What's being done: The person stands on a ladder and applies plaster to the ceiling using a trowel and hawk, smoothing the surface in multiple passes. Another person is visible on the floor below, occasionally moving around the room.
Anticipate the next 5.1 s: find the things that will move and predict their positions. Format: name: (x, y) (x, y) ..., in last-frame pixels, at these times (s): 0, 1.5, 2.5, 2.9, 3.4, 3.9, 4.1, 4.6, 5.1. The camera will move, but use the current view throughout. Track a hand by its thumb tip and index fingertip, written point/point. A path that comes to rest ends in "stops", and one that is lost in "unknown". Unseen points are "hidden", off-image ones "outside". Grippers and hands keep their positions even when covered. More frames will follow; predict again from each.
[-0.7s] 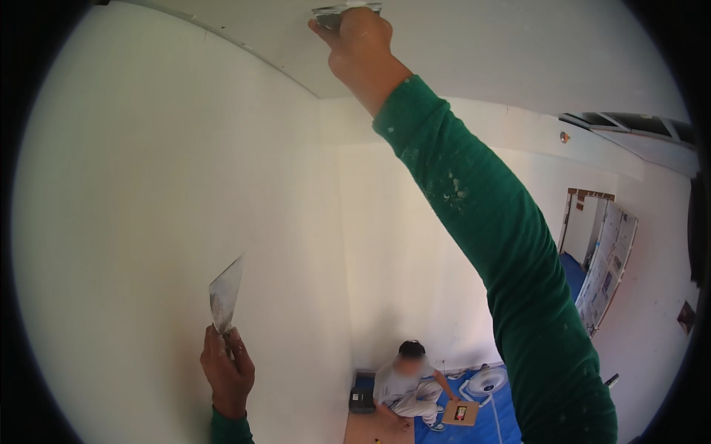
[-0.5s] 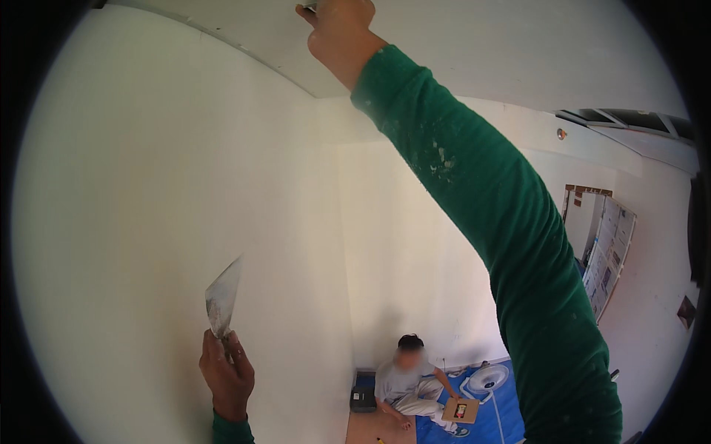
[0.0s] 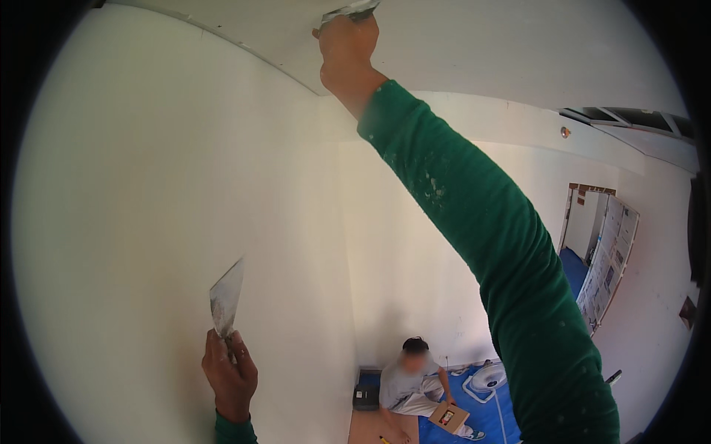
wide metal putty knife: (226, 305) (266, 306) (359, 384) (334, 365) (351, 378) (484, 410) (536, 402) (582, 392) (576, 401)
narrow metal putty knife: (349, 12) (480, 270) (617, 380) (638, 401) (611, 436) (608, 435) (609, 435) (607, 442) outside
left hand: (236, 336)/(229, 336) (255, 336)/(259, 324) (353, 407)/(352, 397) (330, 383)/(327, 377) (348, 395)/(344, 394) (472, 424)/(474, 419) (526, 416)/(528, 411) (577, 405)/(579, 399) (572, 414)/(573, 412)
right hand: (339, 19)/(339, 4) (477, 282)/(480, 259) (496, 389)/(491, 374) (631, 407)/(636, 405) (610, 436)/(616, 433) (605, 438)/(614, 431) (604, 441)/(614, 433) outside outside

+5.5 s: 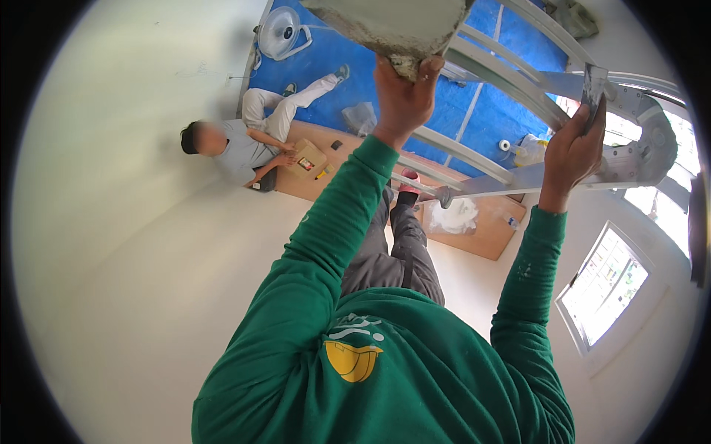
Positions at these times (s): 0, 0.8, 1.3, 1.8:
wide metal putty knife: (398, 24) (393, 19) (404, 12) (400, 8)
left hand: (438, 59)/(420, 45) (431, 52)/(417, 37) stops

